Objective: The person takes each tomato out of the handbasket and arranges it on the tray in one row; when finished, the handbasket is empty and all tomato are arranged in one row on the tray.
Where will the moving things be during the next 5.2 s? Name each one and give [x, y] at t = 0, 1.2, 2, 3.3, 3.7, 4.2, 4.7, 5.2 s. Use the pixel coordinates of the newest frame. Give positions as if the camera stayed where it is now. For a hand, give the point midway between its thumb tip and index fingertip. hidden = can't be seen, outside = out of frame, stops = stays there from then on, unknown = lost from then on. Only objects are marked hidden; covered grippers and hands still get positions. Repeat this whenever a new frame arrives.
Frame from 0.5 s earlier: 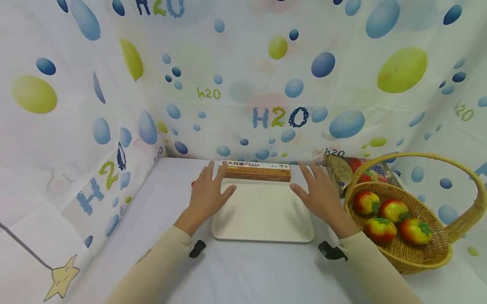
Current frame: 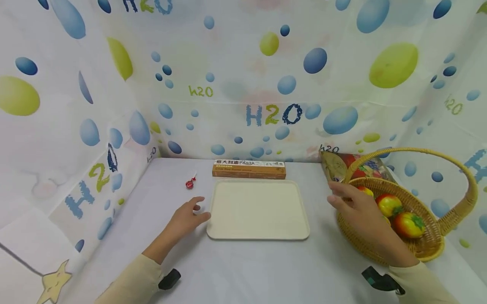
left hand: [202, 207] [206, 223] stops
right hand: [322, 190] [379, 174] [366, 185] [354, 195] [354, 194] [357, 190] [363, 185] [368, 182]

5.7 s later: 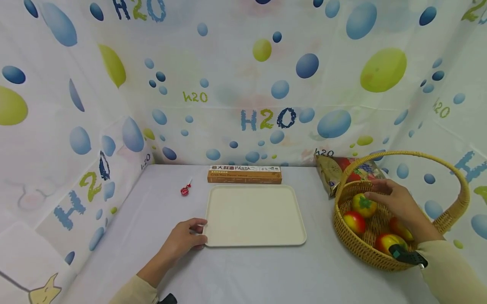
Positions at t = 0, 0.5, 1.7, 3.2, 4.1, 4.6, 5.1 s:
red and yellow tomato: [364, 205] [364, 205] [352, 204] [366, 199] [336, 199] [304, 184] [267, 178]
right hand: [362, 187] [359, 189] [347, 200] [361, 190] [334, 190] [300, 177] [266, 171]

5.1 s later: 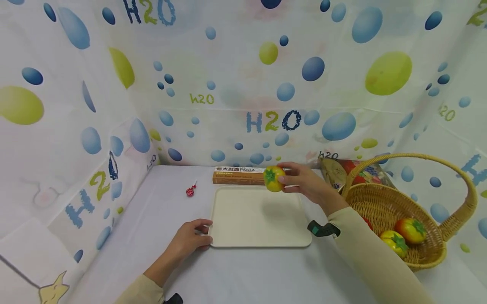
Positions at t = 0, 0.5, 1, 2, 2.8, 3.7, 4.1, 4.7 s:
red and yellow tomato: [275, 178] [254, 181] [236, 186] [226, 196] stops
right hand: [271, 172] [249, 176] [232, 180] [222, 190] [219, 190] [226, 189] [244, 184] [300, 182]

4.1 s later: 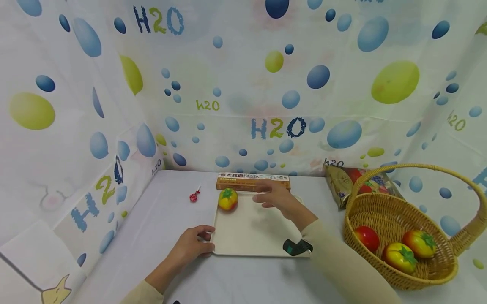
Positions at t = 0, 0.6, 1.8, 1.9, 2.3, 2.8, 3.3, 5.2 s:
right hand: [248, 190] [304, 189] [405, 203] [407, 204] [408, 206] [407, 207] [411, 213] unknown

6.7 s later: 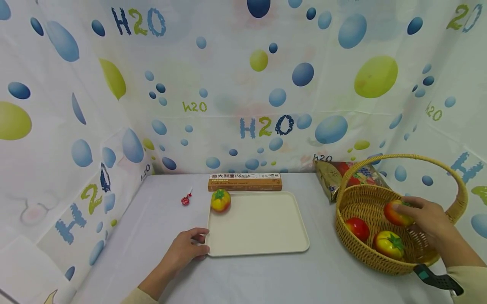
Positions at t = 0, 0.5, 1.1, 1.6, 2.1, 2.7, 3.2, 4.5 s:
red and yellow tomato: [399, 213] [397, 210] [382, 207] [352, 196] [319, 187] [290, 183] [266, 186] [240, 198]
right hand: [393, 200] [391, 198] [375, 194] [343, 184] [310, 177] [282, 175] [257, 179] [230, 192]

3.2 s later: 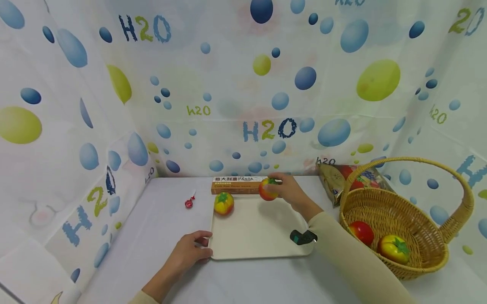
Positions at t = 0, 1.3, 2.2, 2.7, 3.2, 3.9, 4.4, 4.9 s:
red and yellow tomato: [269, 189] [243, 201] stops
right hand: [260, 182] [233, 195] [233, 193] [234, 192] [241, 188] [310, 175] [367, 179] [383, 185]

